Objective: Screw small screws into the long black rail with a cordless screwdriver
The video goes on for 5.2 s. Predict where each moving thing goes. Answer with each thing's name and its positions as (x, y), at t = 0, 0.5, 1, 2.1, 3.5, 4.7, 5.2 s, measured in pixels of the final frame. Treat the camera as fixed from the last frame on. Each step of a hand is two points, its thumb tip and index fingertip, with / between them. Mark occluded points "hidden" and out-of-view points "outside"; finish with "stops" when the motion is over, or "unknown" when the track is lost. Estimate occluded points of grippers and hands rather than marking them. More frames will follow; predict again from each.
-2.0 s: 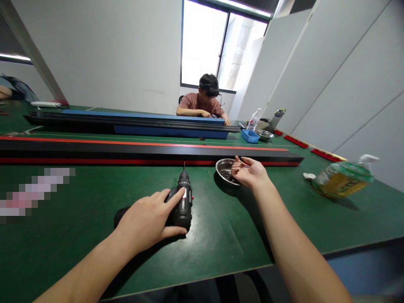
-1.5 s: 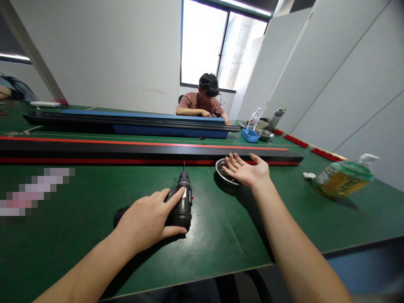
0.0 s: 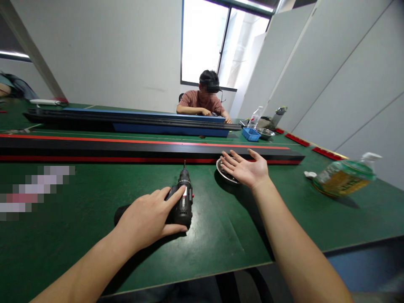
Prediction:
black cordless screwdriver: (182, 205) (181, 208) (178, 218) stops
left hand: (183, 224)/(184, 188) (182, 230)/(185, 190) (177, 251)/(182, 190) stops
right hand: (247, 151)/(235, 150) (230, 148)/(214, 146) (201, 150)/(188, 153) (196, 148)/(180, 158) (198, 156)/(188, 166) (196, 158)/(191, 167) (196, 159)/(191, 167)

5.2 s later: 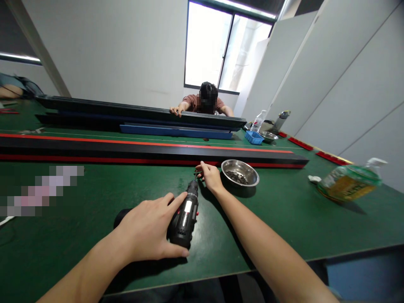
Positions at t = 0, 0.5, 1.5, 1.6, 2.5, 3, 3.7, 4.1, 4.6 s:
black cordless screwdriver: (184, 219) (184, 205) (185, 202) (186, 201) (184, 201) (184, 206) stops
small dark screw: hidden hidden hidden hidden hidden (228, 169) (192, 158) stops
left hand: (185, 252)/(188, 193) (191, 226)/(186, 183) (193, 222)/(185, 182) (193, 222)/(185, 181) (191, 222)/(183, 185) (191, 228)/(184, 188) (190, 231)/(185, 189) (191, 233)/(185, 189) unknown
right hand: (201, 162)/(195, 169) (199, 164)/(196, 169) (197, 167)/(194, 168) (198, 166)/(194, 167) (226, 177)/(226, 176) (228, 171)/(231, 174) (193, 158)/(191, 162) (191, 161)/(189, 166) (193, 158)/(189, 165)

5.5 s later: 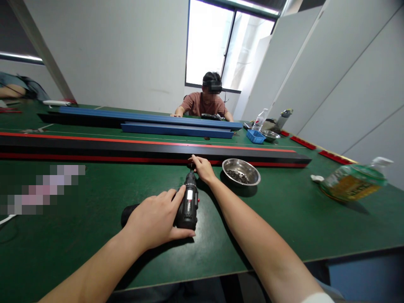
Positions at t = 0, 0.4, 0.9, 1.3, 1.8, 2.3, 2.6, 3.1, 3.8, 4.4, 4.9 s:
left hand: (192, 231)/(187, 188) (192, 231)/(186, 189) (192, 231)/(186, 188) (193, 231)/(187, 188) (194, 223)/(186, 183) stops
right hand: (192, 156)/(187, 162) (192, 156)/(187, 163) (192, 156)/(188, 163) (195, 155)/(191, 162) (198, 154)/(192, 161) (198, 155)/(192, 162) (197, 155)/(193, 161) (238, 156)/(233, 164) (228, 164)/(230, 178) (232, 160)/(232, 171) (232, 161)/(231, 172)

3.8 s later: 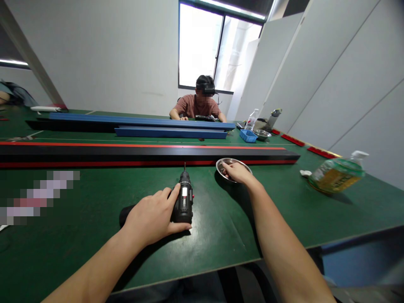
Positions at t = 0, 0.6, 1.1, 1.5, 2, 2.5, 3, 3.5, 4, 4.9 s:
right hand: (222, 164)/(224, 177) (226, 159)/(226, 170) (226, 161)/(225, 171) (224, 162)/(224, 171) (225, 165)/(231, 172) (222, 165)/(231, 172) (224, 162)/(230, 171) (220, 163)/(224, 171) stops

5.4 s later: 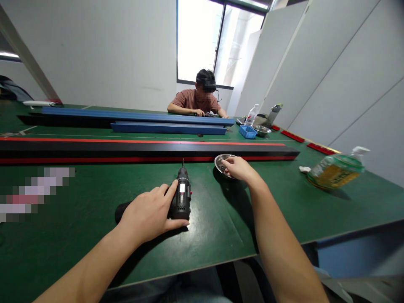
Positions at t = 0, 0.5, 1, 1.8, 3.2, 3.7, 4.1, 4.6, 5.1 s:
small dark screw: hidden hidden hidden hidden hidden (221, 158) (186, 161) stops
left hand: (186, 218)/(178, 182) (186, 219)/(178, 182) (186, 219)/(178, 182) (186, 218)/(178, 182) (186, 218)/(178, 182) (185, 221)/(178, 184) (185, 224)/(179, 185) stops
right hand: (222, 162)/(221, 167) (222, 162)/(224, 172) (222, 166)/(221, 170) (225, 176)/(224, 173) (227, 169)/(225, 164) (222, 159)/(221, 159) (188, 160)/(187, 160) (184, 158)/(184, 158) (187, 154)/(183, 159)

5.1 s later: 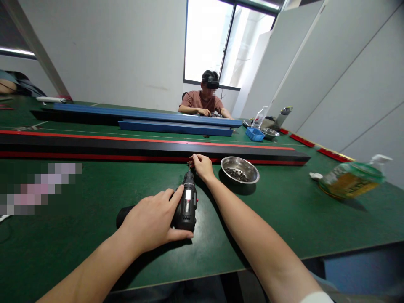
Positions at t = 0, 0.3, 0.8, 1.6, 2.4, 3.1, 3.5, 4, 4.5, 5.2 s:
black cordless screwdriver: (185, 208) (186, 207) (186, 200) (186, 200) (185, 203) stops
small dark screw: hidden hidden hidden hidden hidden hidden hidden (233, 164) (225, 156) (190, 160)
left hand: (190, 232)/(185, 188) (191, 231)/(185, 188) (192, 223)/(185, 183) (193, 223)/(184, 183) (190, 226)/(184, 186) (190, 226)/(185, 186) (190, 226)/(185, 186) (190, 225)/(184, 185) (189, 228)/(185, 187) (189, 230)/(185, 187)
right hand: (193, 155)/(189, 160) (193, 155)/(189, 161) (195, 158)/(191, 160) (193, 158)/(189, 161) (230, 158)/(227, 160) (228, 176)/(229, 175) (231, 172)/(230, 174) (234, 165)/(232, 169) (227, 157)/(225, 159) (191, 160)/(189, 160)

